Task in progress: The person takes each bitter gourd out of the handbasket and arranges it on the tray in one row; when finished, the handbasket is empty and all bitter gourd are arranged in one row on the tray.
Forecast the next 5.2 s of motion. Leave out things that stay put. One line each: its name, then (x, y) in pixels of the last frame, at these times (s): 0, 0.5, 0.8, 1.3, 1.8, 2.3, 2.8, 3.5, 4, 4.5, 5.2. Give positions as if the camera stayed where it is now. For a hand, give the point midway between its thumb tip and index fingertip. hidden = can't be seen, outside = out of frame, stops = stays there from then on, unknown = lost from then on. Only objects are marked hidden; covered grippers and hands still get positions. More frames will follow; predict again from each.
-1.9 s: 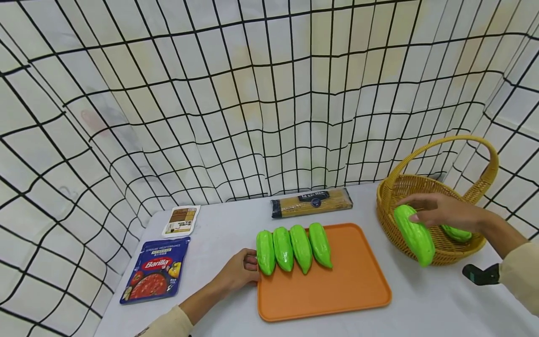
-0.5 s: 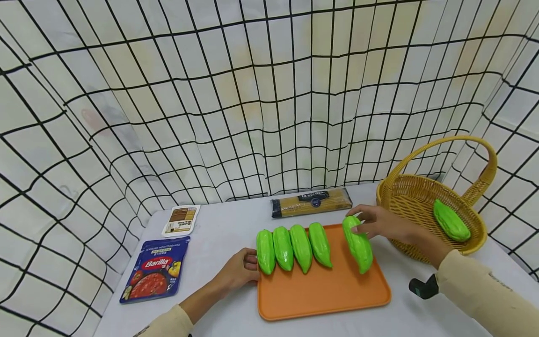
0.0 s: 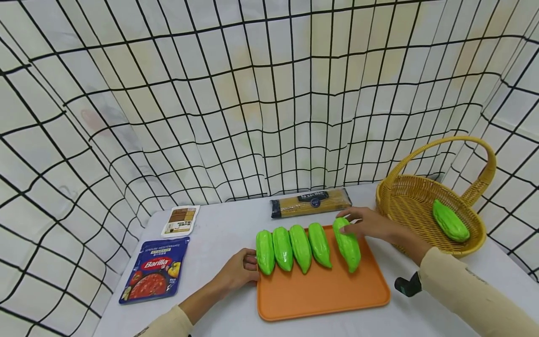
green bitter gourd: (347, 244) (339, 245) stops
right hand: (327, 222) (320, 224) (317, 224) (316, 224) (315, 223) (327, 219) (356, 224) (404, 206) (409, 196) (412, 194) (413, 201)

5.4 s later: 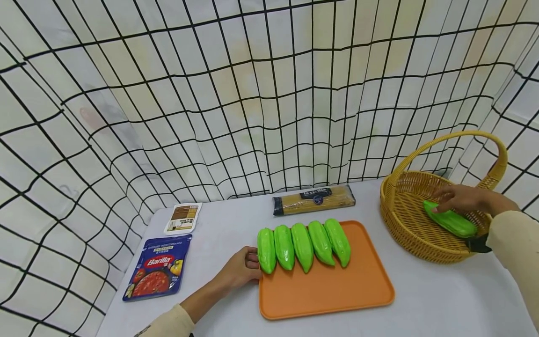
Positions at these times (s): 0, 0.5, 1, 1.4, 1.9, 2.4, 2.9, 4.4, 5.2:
green bitter gourd: (451, 220) (445, 221) (442, 220) (443, 221) (444, 214) (448, 211) (453, 212) (416, 231) (372, 235)
right hand: (421, 202) (422, 209) (423, 212) (425, 214) (425, 204) (426, 200) (429, 197) (407, 224) (364, 223)

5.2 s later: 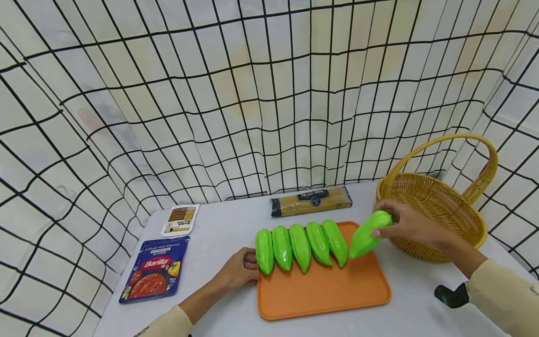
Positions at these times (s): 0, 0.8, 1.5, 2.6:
green bitter gourd: (370, 234) (360, 237) (354, 236) hidden
right hand: (361, 223) (338, 217) (334, 217) unknown

